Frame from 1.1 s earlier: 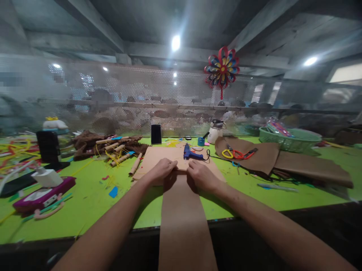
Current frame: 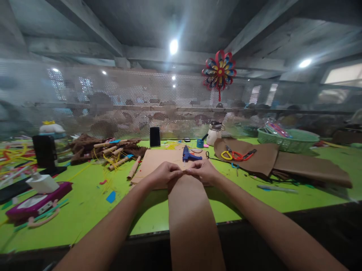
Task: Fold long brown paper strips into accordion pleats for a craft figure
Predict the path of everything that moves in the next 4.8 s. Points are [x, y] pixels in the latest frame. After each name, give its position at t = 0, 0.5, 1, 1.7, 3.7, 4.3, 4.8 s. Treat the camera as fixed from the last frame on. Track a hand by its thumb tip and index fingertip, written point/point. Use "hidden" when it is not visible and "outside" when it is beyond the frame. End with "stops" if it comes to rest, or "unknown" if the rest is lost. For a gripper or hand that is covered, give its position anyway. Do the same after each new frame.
long brown paper strip: [191, 217] [195, 214] [202, 214] [205, 205] [218, 198] [216, 192] [209, 215]
left hand: [183, 173]/[180, 179] [185, 172]/[183, 177] [184, 172]/[178, 178] [178, 170]/[176, 175] [170, 182]/[174, 182] [172, 179]/[175, 182] [181, 171]/[173, 180]
right hand: [187, 171]/[190, 173] [187, 170]/[188, 172] [193, 162]/[194, 167] [200, 156]/[194, 156] [184, 176]/[181, 172] unknown

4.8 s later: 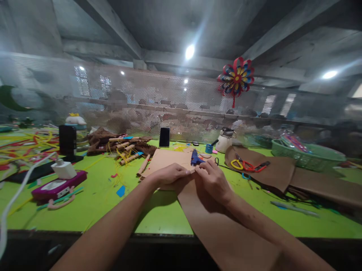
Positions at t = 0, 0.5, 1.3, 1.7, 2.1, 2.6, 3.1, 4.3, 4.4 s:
long brown paper strip: [218, 224] [211, 219] [209, 218] [213, 218] [207, 219] [205, 218] [202, 218] [206, 222] [206, 222]
left hand: [192, 173]/[182, 182] [195, 174]/[189, 182] [195, 174]/[188, 183] [196, 177]/[190, 185] [193, 181]/[188, 187] [194, 180]/[189, 187] stops
right hand: [201, 174]/[196, 174] [203, 170]/[197, 162] [202, 176]/[197, 174] [203, 173]/[196, 174] [205, 177]/[196, 174] [200, 175]/[198, 178] [198, 176]/[196, 177] [199, 176]/[198, 180] [201, 175]/[199, 179]

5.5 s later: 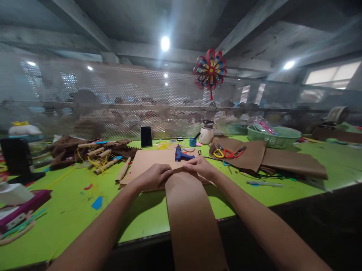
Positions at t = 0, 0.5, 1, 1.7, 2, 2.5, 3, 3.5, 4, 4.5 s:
long brown paper strip: [190, 215] [192, 216] [197, 222] [197, 212] [193, 210] [196, 208] [193, 219] [190, 216] [186, 218] [192, 213]
left hand: [175, 172]/[170, 180] [178, 175]/[173, 180] [181, 176]/[177, 182] [176, 172]/[171, 180] [172, 172]/[166, 179] [174, 171]/[169, 180] [176, 171]/[173, 178] [175, 172]/[172, 180] [173, 175]/[171, 180] [172, 170]/[166, 178]
right hand: [185, 167]/[187, 173] [183, 168]/[187, 174] [181, 175]/[181, 176] [188, 163]/[187, 165] [189, 161]/[190, 167] [184, 165]/[186, 168] [183, 170]/[184, 173] [186, 168]/[188, 173] [187, 170]/[190, 176] [188, 165]/[186, 165]

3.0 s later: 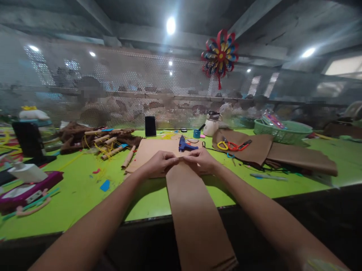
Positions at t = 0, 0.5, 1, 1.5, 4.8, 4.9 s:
long brown paper strip: [194, 206] [192, 204] [187, 205] [194, 200] [179, 194] [179, 194]
right hand: [186, 160]/[187, 163] [189, 158]/[191, 163] [190, 160]/[193, 166] [192, 156]/[189, 156] [185, 163]/[185, 165] [185, 163]/[185, 165]

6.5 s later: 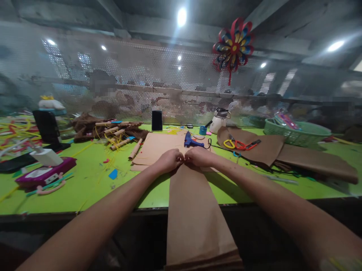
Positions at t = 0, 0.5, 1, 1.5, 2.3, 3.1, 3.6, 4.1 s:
long brown paper strip: [194, 209] [194, 210] [194, 208] [192, 210] [192, 202] [196, 203] [196, 199] [196, 198]
left hand: [184, 161]/[184, 161] [175, 161]/[179, 163] [176, 162]/[179, 161] [171, 164]/[175, 163] [178, 153]/[176, 161] [187, 156]/[184, 162] [188, 156]/[188, 159] [190, 157]/[187, 162]
right hand: [191, 161]/[188, 163] [194, 161]/[193, 163] [198, 162]/[197, 164] [199, 164]/[198, 164] [196, 159]/[195, 160] [192, 156]/[190, 157] [192, 155]/[192, 156] [191, 157]/[191, 160]

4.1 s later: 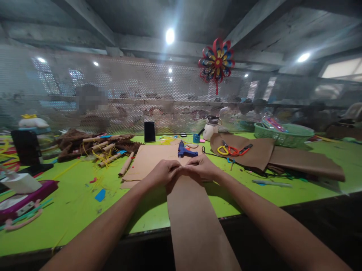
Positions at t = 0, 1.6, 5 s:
long brown paper strip: [192, 215] [199, 211] [211, 189]
left hand: [183, 169]/[181, 174] [179, 169]/[173, 179] [175, 172]/[171, 177]
right hand: [184, 169]/[185, 173] [190, 161]/[192, 165] [180, 174]/[177, 168]

